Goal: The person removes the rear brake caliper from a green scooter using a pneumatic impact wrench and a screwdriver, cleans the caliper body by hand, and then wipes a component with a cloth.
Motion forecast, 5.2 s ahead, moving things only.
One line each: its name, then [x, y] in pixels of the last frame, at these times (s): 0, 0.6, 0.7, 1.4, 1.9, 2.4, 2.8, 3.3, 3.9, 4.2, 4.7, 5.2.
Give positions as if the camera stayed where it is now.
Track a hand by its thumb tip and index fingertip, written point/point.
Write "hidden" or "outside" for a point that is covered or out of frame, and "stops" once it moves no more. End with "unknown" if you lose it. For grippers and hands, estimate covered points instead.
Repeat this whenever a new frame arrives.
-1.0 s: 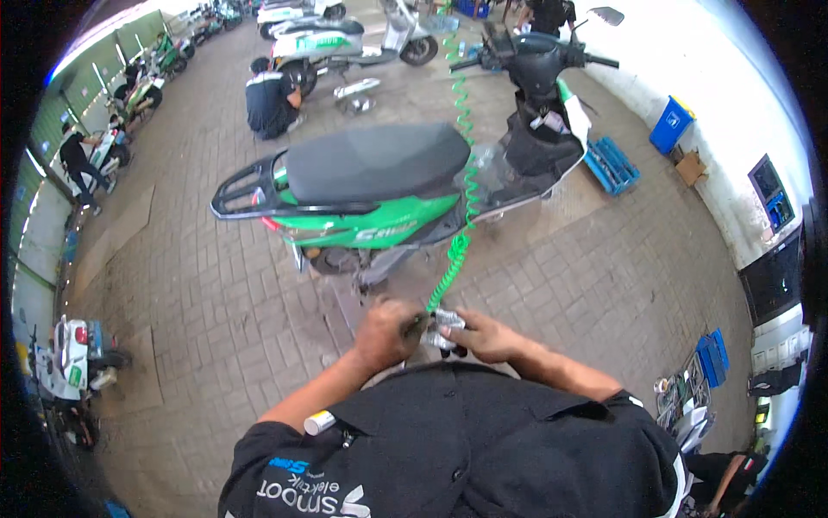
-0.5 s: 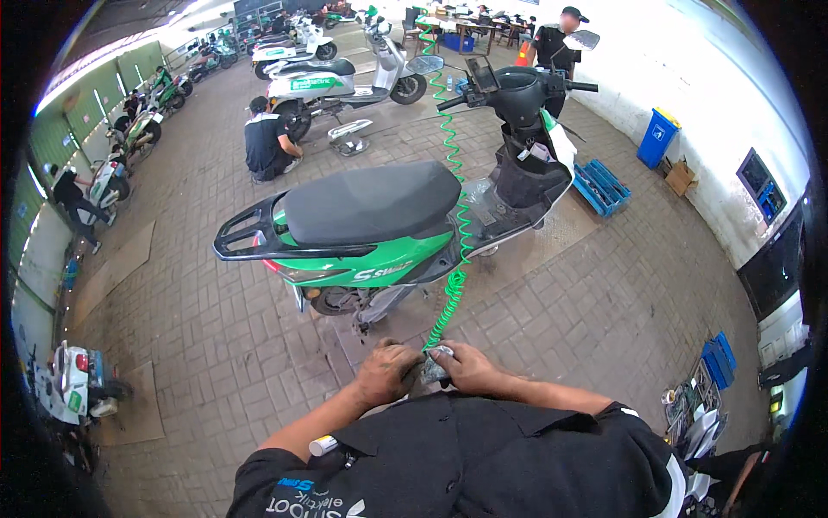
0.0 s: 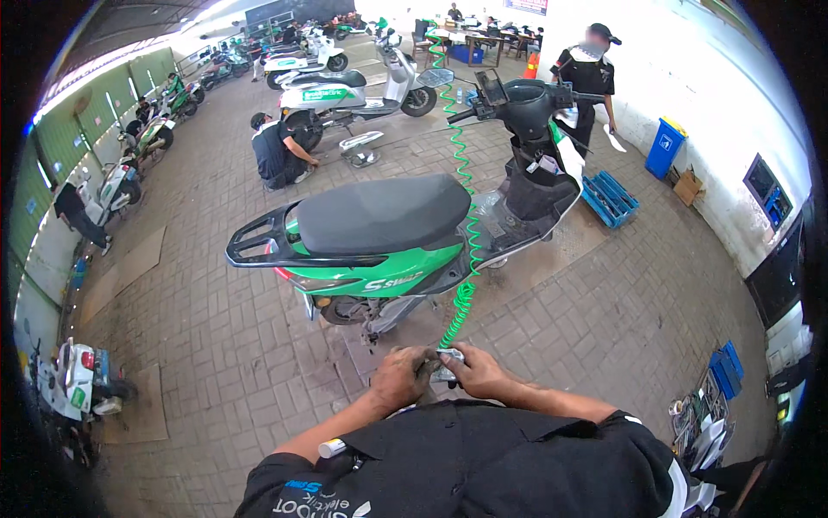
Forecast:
small crinkled plastic packet with dark parts: [444, 366] [448, 362] [448, 364] [458, 371] [466, 371] [468, 396] [472, 399] [471, 399] [457, 403] [463, 404] [469, 400] [469, 400]
left hand: [434, 364]/[432, 353] [436, 365]/[433, 354] [436, 364]/[433, 353] [449, 375]/[449, 366] [452, 369]/[453, 358] [462, 395]/[464, 383] [467, 399]/[466, 393] [466, 403]/[464, 400] [462, 397]/[454, 392] [457, 402]/[444, 396] [462, 402]/[469, 386] [459, 397]/[465, 382]
right hand: [442, 358]/[448, 353] [449, 354]/[452, 345] [448, 357]/[450, 350] [457, 355]/[457, 354] [471, 361]/[461, 356] [480, 390]/[475, 381] [478, 404]/[468, 396] [472, 402]/[460, 397] [467, 406]/[454, 396] [466, 402]/[459, 392] [478, 391]/[471, 385] [474, 391]/[471, 384]

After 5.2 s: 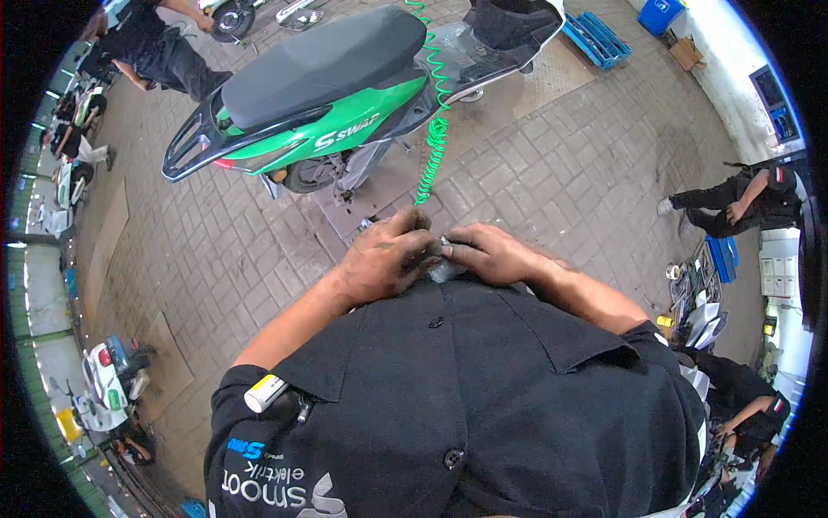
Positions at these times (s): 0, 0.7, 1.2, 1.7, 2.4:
small crinkled plastic packet with dark parts: [442, 264] [442, 253] [451, 255] [460, 254] [465, 257]
left hand: [429, 262]/[432, 242] [426, 260]/[430, 241] [440, 260]/[440, 246] [444, 258]/[449, 243] [445, 265]/[448, 251]
right hand: [446, 253]/[444, 241] [455, 239]/[453, 234] [457, 237]/[468, 240] [479, 251]/[466, 238] [486, 256]/[480, 241]

